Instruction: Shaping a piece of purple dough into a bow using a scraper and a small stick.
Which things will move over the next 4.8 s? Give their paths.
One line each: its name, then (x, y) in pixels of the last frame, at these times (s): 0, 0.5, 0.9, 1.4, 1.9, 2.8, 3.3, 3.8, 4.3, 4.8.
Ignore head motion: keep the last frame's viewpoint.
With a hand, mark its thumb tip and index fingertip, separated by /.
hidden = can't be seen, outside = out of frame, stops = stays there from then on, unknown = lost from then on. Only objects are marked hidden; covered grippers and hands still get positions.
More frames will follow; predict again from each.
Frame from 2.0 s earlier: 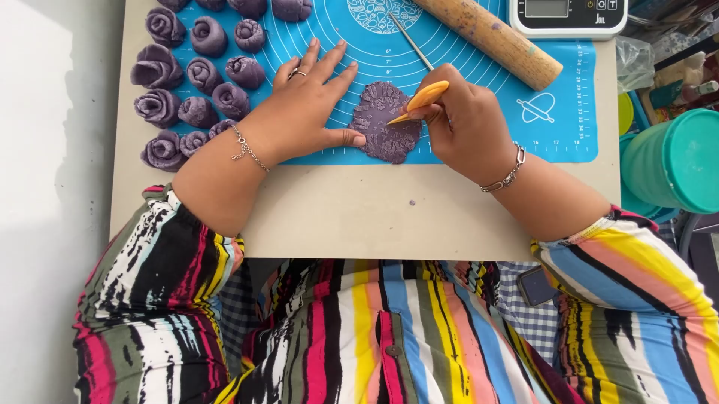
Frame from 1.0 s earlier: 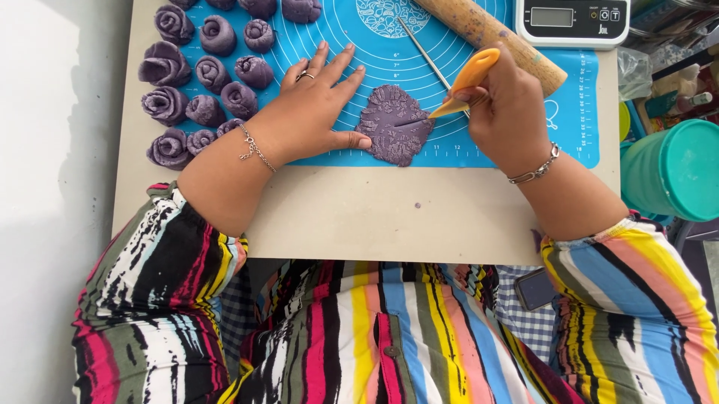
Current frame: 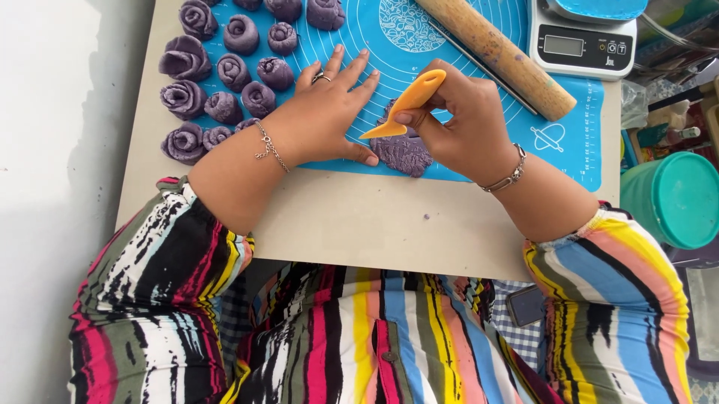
orange plastic scraper: (409, 103) (407, 110) (398, 117) (393, 115) (370, 131) (463, 79) (454, 79) (450, 79) (436, 79) (421, 74)
right hand: (393, 115)/(412, 95) (392, 118)/(412, 105) (393, 121)/(402, 112) (390, 121)/(406, 116) (360, 134)/(374, 133) (449, 72)/(469, 55) (441, 66)/(467, 44) (436, 63)/(460, 52) (418, 82)/(432, 56) (404, 74)/(412, 52)

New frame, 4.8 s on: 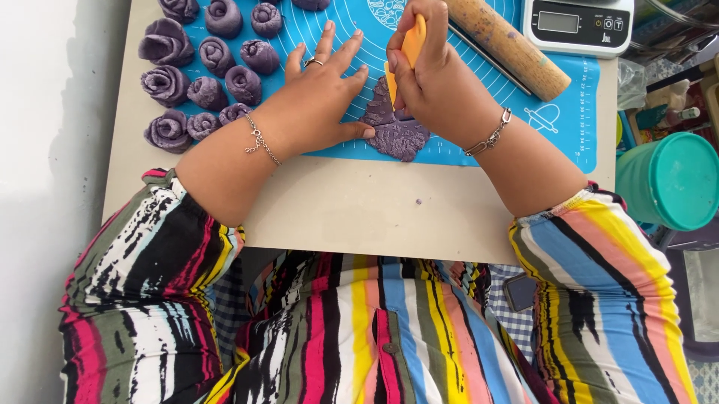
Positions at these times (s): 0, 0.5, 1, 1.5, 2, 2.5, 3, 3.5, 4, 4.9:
orange plastic scraper: (408, 54) (411, 28) (466, 125) (453, 126) (445, 122) (430, 113) (441, 133) (473, 138) (470, 132) (491, 86)
left hand: (372, 134)/(367, 77) (371, 134)/(369, 81) (372, 134)/(378, 82) (371, 132)/(381, 80) (372, 133)/(382, 81) (372, 133)/(381, 81) (371, 135)/(380, 82) (371, 135)/(380, 82) (374, 138)/(383, 76) (371, 141)/(388, 85)
right hand: (391, 54)/(397, 30) (396, 26)/(410, 12) (458, 114)/(476, 107) (446, 113)/(463, 109) (440, 104)/(453, 102) (418, 95)/(424, 88) (427, 118)/(432, 112) (459, 121)/(466, 110) (463, 137)/(482, 113) (496, 74)/(505, 70)

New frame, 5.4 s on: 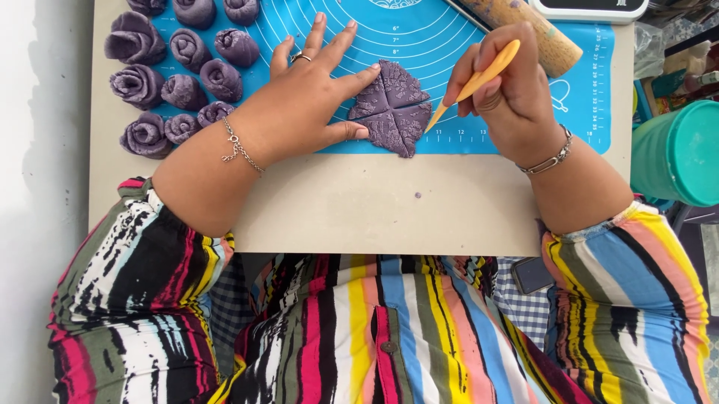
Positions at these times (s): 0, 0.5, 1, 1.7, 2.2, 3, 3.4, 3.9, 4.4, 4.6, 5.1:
orange plastic scraper: (474, 83) (454, 102) (446, 109) (432, 123) (431, 124) (466, 93) (443, 112) (494, 66) (490, 54) (491, 56) (441, 145)
right hand: (480, 79)/(478, 67) (457, 104)/(458, 85) (455, 109)/(456, 92) (426, 127)/(440, 111) (428, 120)/(432, 114) (456, 97)/(476, 76) (438, 110)/(446, 101) (498, 67)/(515, 46) (493, 52)/(508, 37) (491, 53)/(510, 36) (443, 144)/(439, 137)

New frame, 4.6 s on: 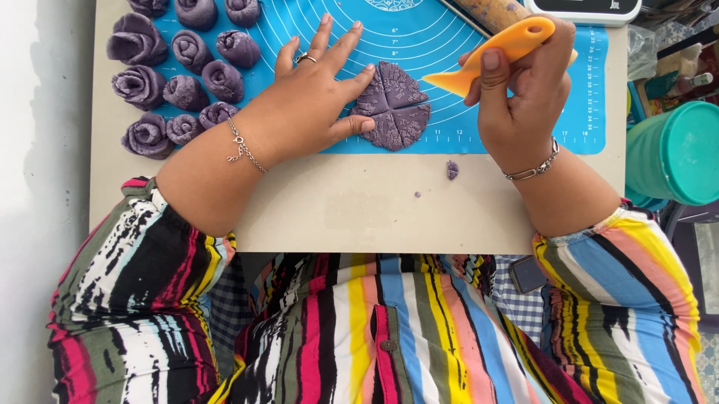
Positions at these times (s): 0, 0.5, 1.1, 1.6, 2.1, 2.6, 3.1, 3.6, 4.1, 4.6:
orange plastic scraper: (492, 56) (443, 143) (510, 163) (553, 178) (634, 212) (654, 196) (626, 251) (544, 296) (540, 257) (546, 246)
curved purple dough sliver: hidden hidden (540, 229) (540, 229) (540, 229) (540, 229) (540, 229) (540, 229) (549, 219) (558, 215)
tiny purple dough crumb: (417, 194) (417, 194) (495, 195) hidden hidden hidden hidden hidden hidden hidden
right hand: (492, 53)/(510, 37) (445, 142)/(441, 135) (508, 176)/(501, 168) (556, 198)/(553, 175) (650, 223)/(642, 211) (674, 191)/(662, 189) (635, 264)/(607, 246) (514, 306)/(518, 310) (501, 267)/(510, 265) (504, 259)/(516, 254)

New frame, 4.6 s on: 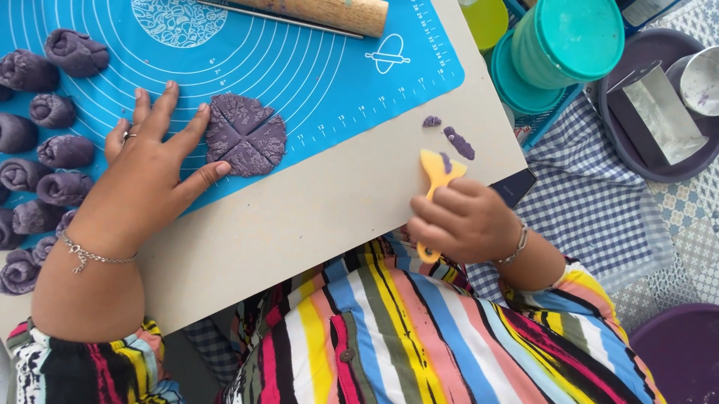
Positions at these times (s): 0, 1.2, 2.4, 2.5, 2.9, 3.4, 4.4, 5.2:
orange plastic scraper: (435, 202) (487, 135) (463, 185) (467, 184) (481, 172) (517, 150) (510, 109) (511, 115)
small purple dough lump: (431, 121) (431, 121) (446, 134) (445, 134) (442, 131) (431, 138) stops
curved purple dough sliver: (446, 163) (473, 141) (470, 136) (470, 134) hidden hidden hidden hidden
long purple dough scrap: (460, 143) (460, 143) (468, 145) (470, 144) (471, 134) (484, 121) hidden (461, 131)
right hand: (404, 231)/(413, 222) (513, 117)/(508, 128) (459, 204)/(459, 204) (463, 202)/(463, 199) (503, 163)/(484, 173) (530, 160)/(545, 137) (542, 67)/(559, 59) (574, 93)/(574, 89)

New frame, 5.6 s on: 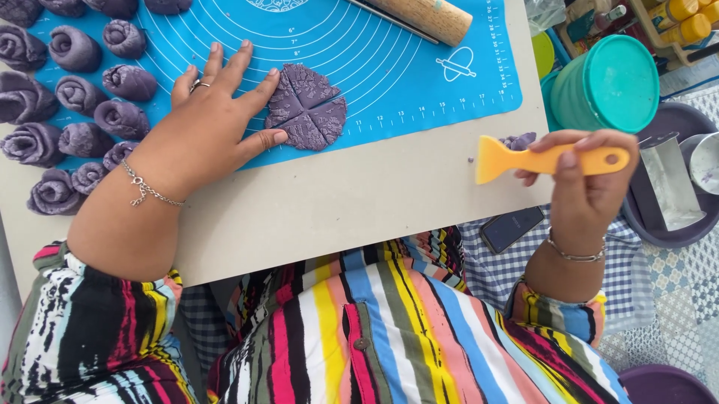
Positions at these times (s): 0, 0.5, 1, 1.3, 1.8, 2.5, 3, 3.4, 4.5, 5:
orange plastic scraper: (553, 160) (528, 157) (556, 130) (428, 84) (380, 102) stops
left hand: (280, 136)/(278, 74) (279, 136)/(277, 74) (278, 125)/(272, 72) (273, 116)/(273, 71) (271, 108)/(271, 73) (270, 109)/(279, 77) (287, 101)/(284, 58) (281, 104)/(281, 68) (278, 97)/(278, 50) (286, 90)/(290, 52)
right hand: (571, 149)/(583, 146) (544, 138)/(558, 138) (622, 125)/(610, 109) (477, 78)/(486, 63) (445, 86)/(456, 66) (345, 72)/(336, 69) (319, 84)/(303, 58) (343, 104)/(333, 81) (330, 89)/(326, 74) (292, 98)/(286, 64)

